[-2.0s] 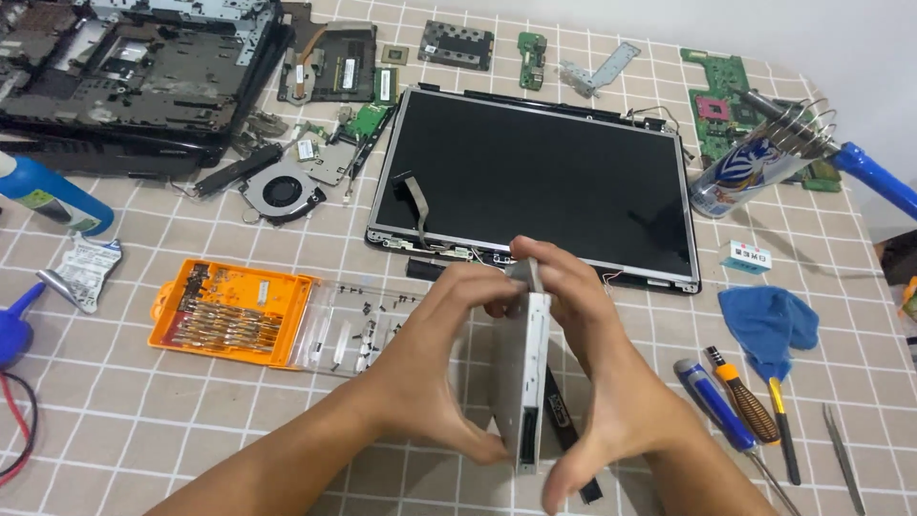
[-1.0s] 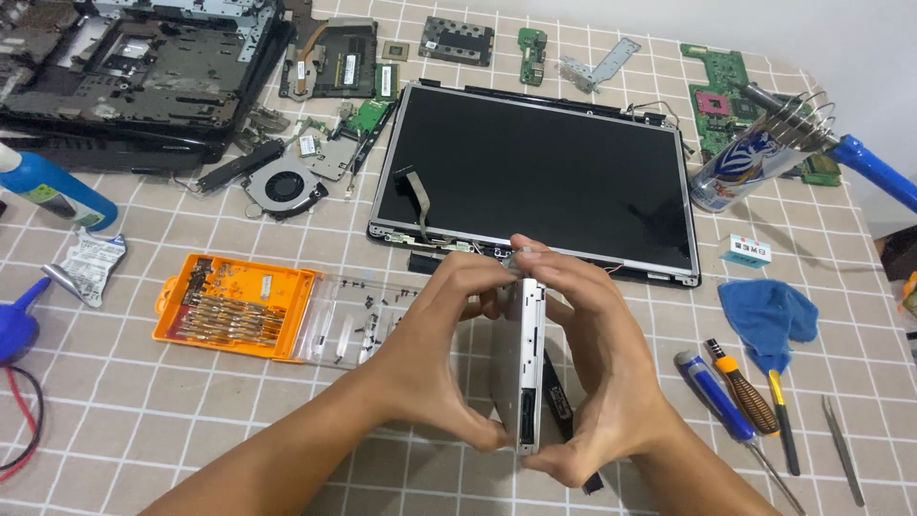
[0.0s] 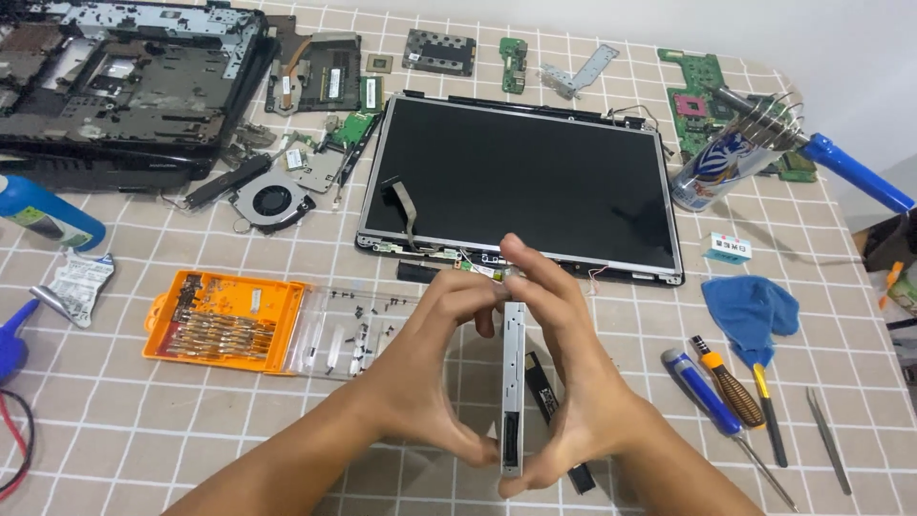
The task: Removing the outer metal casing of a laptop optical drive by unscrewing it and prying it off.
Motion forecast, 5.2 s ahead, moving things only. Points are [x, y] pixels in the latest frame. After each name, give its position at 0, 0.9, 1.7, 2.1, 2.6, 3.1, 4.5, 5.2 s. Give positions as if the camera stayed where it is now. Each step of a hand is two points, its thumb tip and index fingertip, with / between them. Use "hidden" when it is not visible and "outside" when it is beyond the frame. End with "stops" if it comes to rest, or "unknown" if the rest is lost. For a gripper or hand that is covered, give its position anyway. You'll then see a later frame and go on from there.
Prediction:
optical drive body with black tray: [512, 384] [516, 378] [497, 369] [458, 335] [470, 345] [480, 347] [462, 309] [467, 313]
metal drive cover with yellow label: [521, 386] [529, 380] [507, 370] [476, 334] [486, 341] [495, 346] [651, 276] [604, 265]
left hand: [508, 451]/[509, 293] [504, 446]/[514, 297] [499, 451]/[499, 287] [448, 392]/[460, 244] [476, 372]/[467, 251] [489, 392]/[478, 258] [386, 282]/[441, 257] [408, 282]/[478, 271]
right hand: [507, 488]/[515, 279] [516, 480]/[539, 298] [520, 490]/[528, 279] [491, 447]/[483, 268] [483, 414]/[478, 273] [479, 419]/[481, 267] [752, 272]/[656, 238] [540, 325]/[623, 205]

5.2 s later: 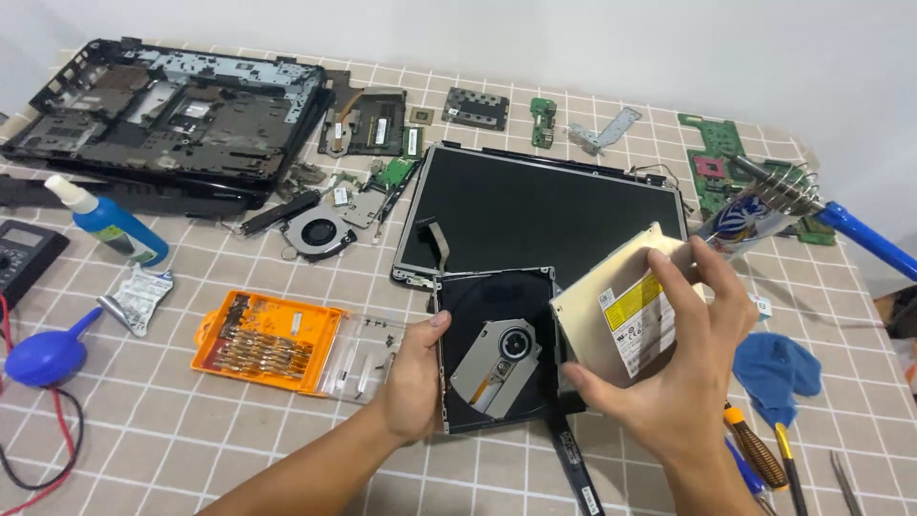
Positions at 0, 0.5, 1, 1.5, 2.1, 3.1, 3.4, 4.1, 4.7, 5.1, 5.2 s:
optical drive body with black tray: [496, 348] [504, 349] [516, 367] [518, 366] [516, 349] [506, 337] [499, 337] [492, 404] [495, 444] [514, 467] [521, 472]
metal drive cover with yellow label: [630, 311] [657, 316] [744, 326] [684, 250] [681, 270] [616, 350] [638, 395] outside outside outside outside
black drive bezel strip: [575, 466] [575, 466] [575, 466] [575, 466] [575, 466] [575, 466] [575, 466] [574, 451] [679, 450] [708, 446] [714, 440]
left hand: [442, 315]/[507, 309] [440, 313]/[503, 302] [477, 324]/[498, 309] [480, 320]/[490, 302] [500, 336]/[490, 294] [443, 301]/[464, 288] [403, 283]/[454, 266] [473, 309]/[501, 308] [501, 362]/[522, 349] [521, 395]/[537, 360] [527, 395]/[546, 360]
right hand: [568, 363]/[649, 258] [698, 337]/[642, 260] [792, 338]/[726, 245] [729, 288]/[723, 254] [724, 289]/[782, 265] [630, 303]/[613, 289] [650, 310]/[646, 340] [558, 478]/[580, 470] [683, 482]/outside [714, 478]/[700, 506] [715, 472]/[706, 502]

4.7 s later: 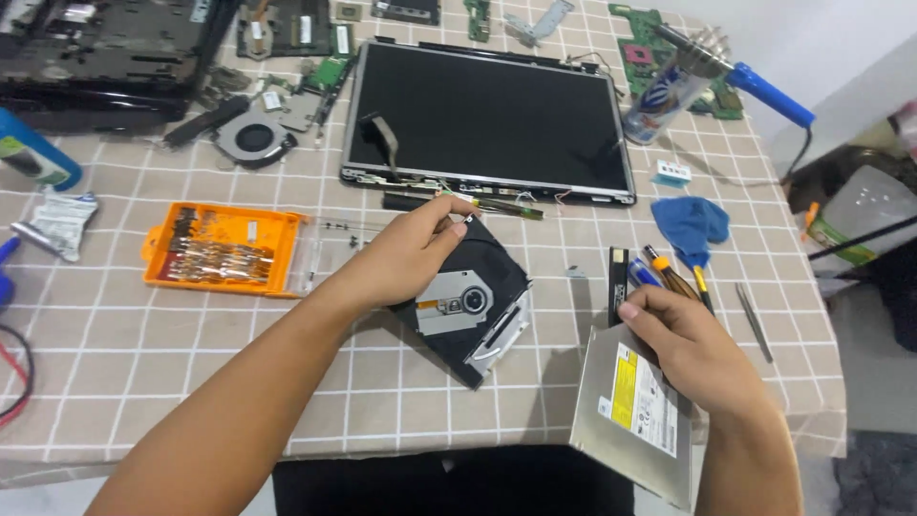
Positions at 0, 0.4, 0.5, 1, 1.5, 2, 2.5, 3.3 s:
optical drive body with black tray: [461, 298] [480, 322] [486, 322] [481, 309] stops
metal drive cover with yellow label: [633, 413] [641, 402] [635, 398] [592, 252] [446, 154] [446, 156] [428, 153] [465, 82]
black drive bezel strip: [618, 290] [640, 282] [644, 277] [676, 167] [609, 93] [463, 183] [435, 183] [486, 56]
left hand: [459, 225]/[477, 218] [480, 260]/[492, 231] [485, 256]/[499, 228] [455, 189]/[501, 203] [439, 181]/[443, 176] [450, 183]/[450, 168] [430, 177]/[418, 164] [460, 212]/[465, 200]
right hand: [621, 309]/[625, 339] [645, 302]/[635, 326] [646, 297]/[640, 322] [663, 192]/[649, 214] [602, 102]/[602, 116] [476, 189]/[480, 168] [469, 198]/[509, 121] [509, 58]/[518, 35]

